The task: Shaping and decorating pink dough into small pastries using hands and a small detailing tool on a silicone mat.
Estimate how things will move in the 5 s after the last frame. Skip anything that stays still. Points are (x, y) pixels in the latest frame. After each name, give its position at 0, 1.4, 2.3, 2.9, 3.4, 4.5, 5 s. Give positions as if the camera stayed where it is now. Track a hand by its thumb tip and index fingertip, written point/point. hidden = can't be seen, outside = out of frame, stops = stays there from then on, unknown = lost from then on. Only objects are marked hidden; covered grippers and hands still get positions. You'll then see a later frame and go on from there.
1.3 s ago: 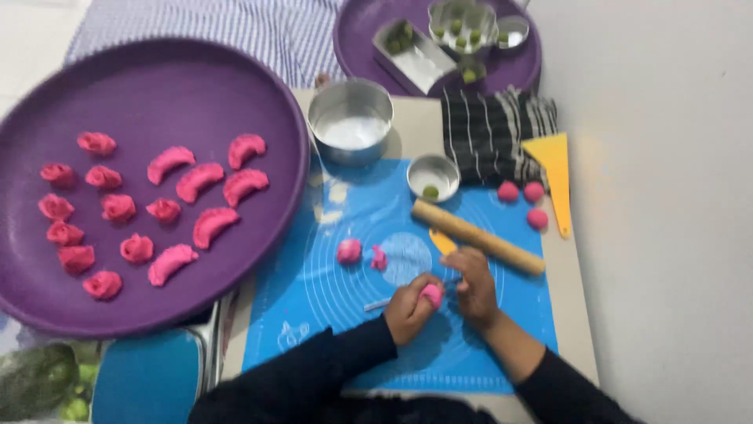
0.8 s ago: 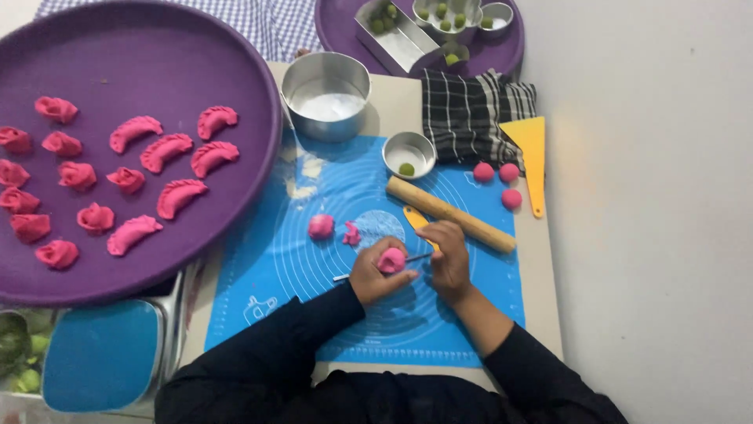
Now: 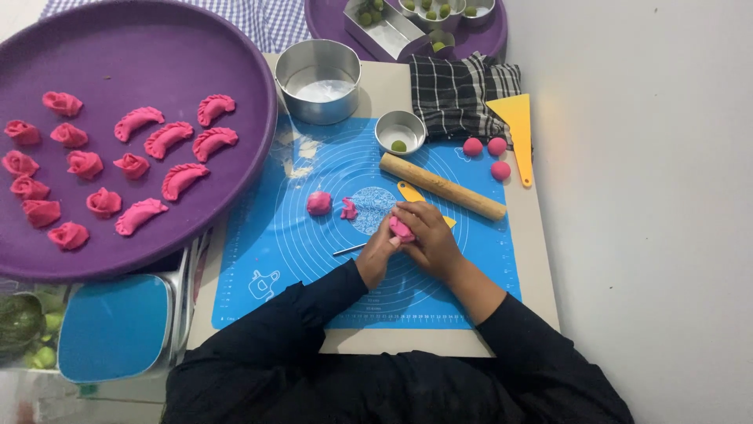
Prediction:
left hand: (400, 233)/(408, 206) (405, 231)/(408, 244) (408, 235)/(414, 236) (406, 230)/(418, 226) (411, 240)/(417, 217) (399, 222)/(398, 215) (390, 221)/(397, 227)
right hand: (390, 246)/(392, 210) (383, 268)/(391, 222) (403, 247)/(392, 223) (404, 235)/(398, 207) (441, 227)/(397, 210) (394, 238)/(401, 210) (397, 235)/(393, 210)

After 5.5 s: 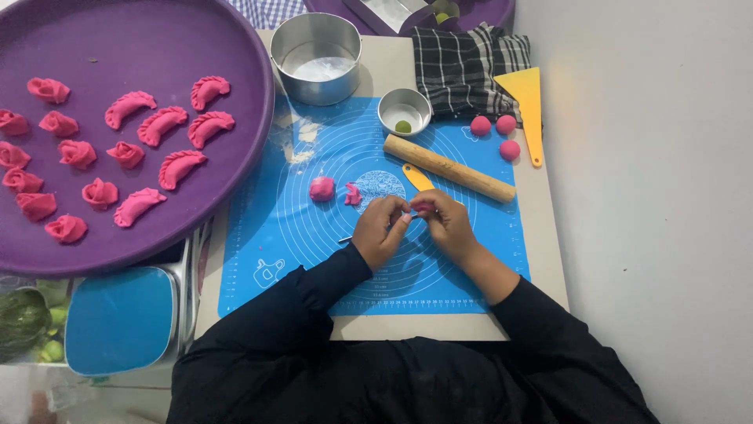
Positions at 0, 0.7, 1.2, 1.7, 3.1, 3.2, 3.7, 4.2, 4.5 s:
pink dough piece: (422, 210) (425, 214) (429, 221) hidden (404, 214) (406, 215) (415, 220) (414, 216) (405, 209)
left hand: (409, 215)/(408, 212) (399, 209)/(404, 200) (399, 210)/(406, 202) (391, 204)/(400, 194) (410, 212)/(416, 208) (408, 211)/(414, 211) (417, 227)/(419, 208) (415, 214)/(422, 202) (406, 208)/(415, 193)
right hand: (415, 210)/(408, 200) (411, 225)/(412, 195) (426, 218)/(412, 221) (446, 227)/(432, 236) (394, 227)/(397, 195) (395, 226)/(397, 194) (420, 241)/(401, 201) (417, 235)/(401, 187) (421, 230)/(410, 186)

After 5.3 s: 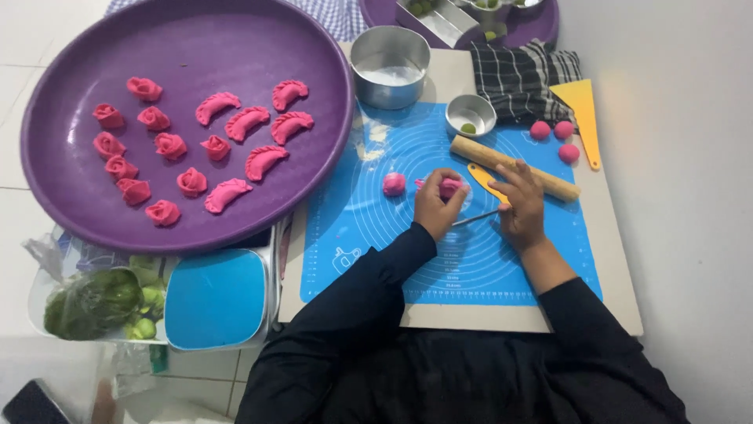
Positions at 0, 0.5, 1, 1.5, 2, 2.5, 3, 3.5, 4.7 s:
pink dough piece: (449, 188) (452, 192) (481, 202) (488, 223) (482, 217) (481, 213) hidden hidden hidden
left hand: (467, 189)/(460, 178) (451, 193)/(464, 178) (485, 202)/(486, 186) (490, 206)/(494, 214) (503, 224)/(497, 207) (494, 210)/(497, 208) (500, 223)/(498, 200) (442, 183)/(467, 179) (442, 181)/(452, 151)
right hand: (499, 214)/(487, 184) (489, 204)/(485, 186) (472, 211)/(479, 185) (477, 223)/(477, 190) (485, 229)/(478, 188) (475, 227)/(478, 190) (456, 253)/(457, 220) (523, 199)/(510, 226) (504, 198)/(474, 199)

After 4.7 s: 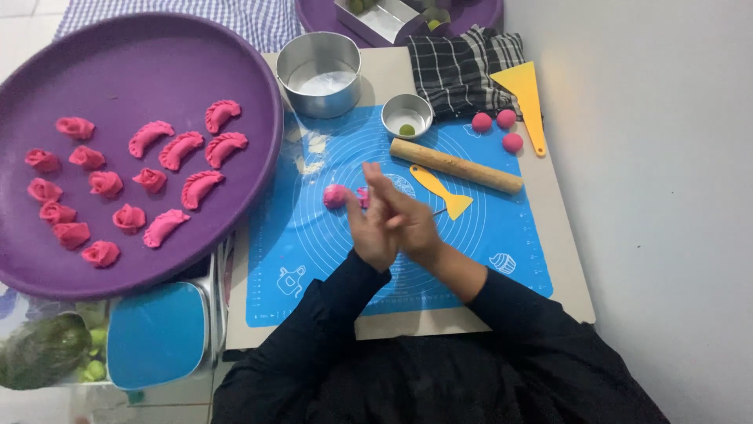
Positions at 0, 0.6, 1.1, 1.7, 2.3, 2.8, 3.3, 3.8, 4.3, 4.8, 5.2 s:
thin metal detailing tool: (407, 223) (374, 212) (381, 211) stops
left hand: (361, 197)/(377, 161) (440, 248)/(437, 209) (435, 276)/(427, 209) (427, 291)/(402, 213) (427, 294)/(404, 214) (419, 286)/(405, 215) (426, 296)/(404, 216) (417, 278)/(407, 215) (426, 296)/(404, 215) stops
right hand: (421, 209)/(399, 211) (544, 190)/(506, 184) (426, 259)/(416, 218) (433, 262)/(428, 225) (424, 233)/(427, 194) (389, 252)/(388, 218) (437, 256)/(430, 226) (377, 261)/(384, 204) (433, 286)/(437, 238) (385, 233)/(396, 177) (440, 256)/(437, 220)

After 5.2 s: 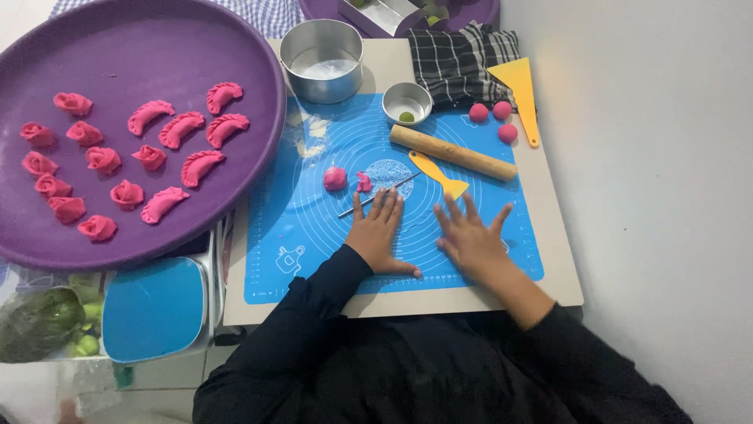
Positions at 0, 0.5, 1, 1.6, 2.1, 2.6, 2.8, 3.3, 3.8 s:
pink dough piece: hidden hidden hidden hidden (442, 239) (439, 261) (444, 254) (424, 233) (421, 233)
left hand: (423, 275)/(402, 200) (422, 275)/(403, 199) (422, 272)/(402, 199) (421, 275)/(402, 199) (419, 269)/(404, 201) (386, 206)/(392, 207) (384, 206)/(379, 225) (384, 203)/(384, 214) (387, 207)/(388, 208)
right hand: (436, 240)/(433, 206) (388, 220)/(393, 180) (427, 252)/(434, 207) (409, 201)/(421, 159) (420, 244)/(419, 211) (423, 275)/(417, 243) (435, 265)/(430, 238) (420, 248)/(416, 216) (412, 245)/(418, 206)

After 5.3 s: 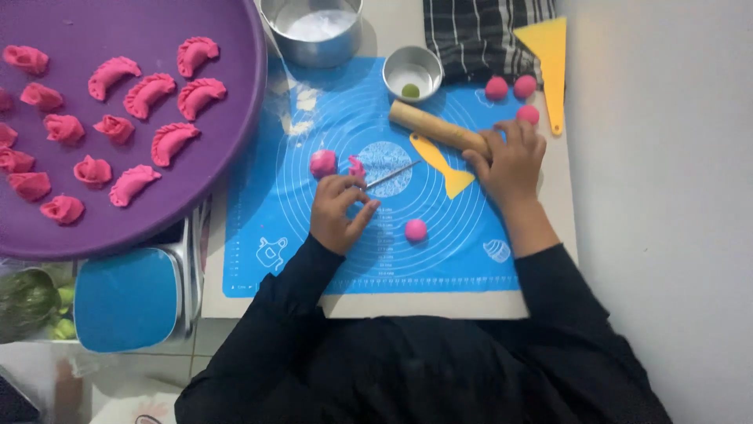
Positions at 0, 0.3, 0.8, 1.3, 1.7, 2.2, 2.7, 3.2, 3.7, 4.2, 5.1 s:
wooden rolling pin: (456, 137) (455, 139) (424, 199) (420, 231) (416, 224) (417, 238) (413, 234) (413, 211) (413, 211) (414, 249) (410, 207)
left hand: (378, 202)/(365, 206) (370, 188)/(363, 192) (375, 212)/(376, 204) (393, 200)/(382, 175) (391, 198)/(371, 165) (393, 221)/(376, 194) (393, 220)/(369, 187) (393, 181)/(353, 134) (397, 181)/(349, 136) (402, 257)/(361, 213) (395, 176)/(348, 129)
right hand: (465, 154)/(482, 136) (465, 159)/(479, 136) (447, 216)/(456, 189) (439, 229)/(443, 207) (437, 197)/(445, 167) (438, 226)/(449, 191) (430, 222)/(442, 189) (420, 183)/(450, 136) (422, 185)/(447, 140) (428, 246)/(449, 203) (419, 179)/(451, 130)

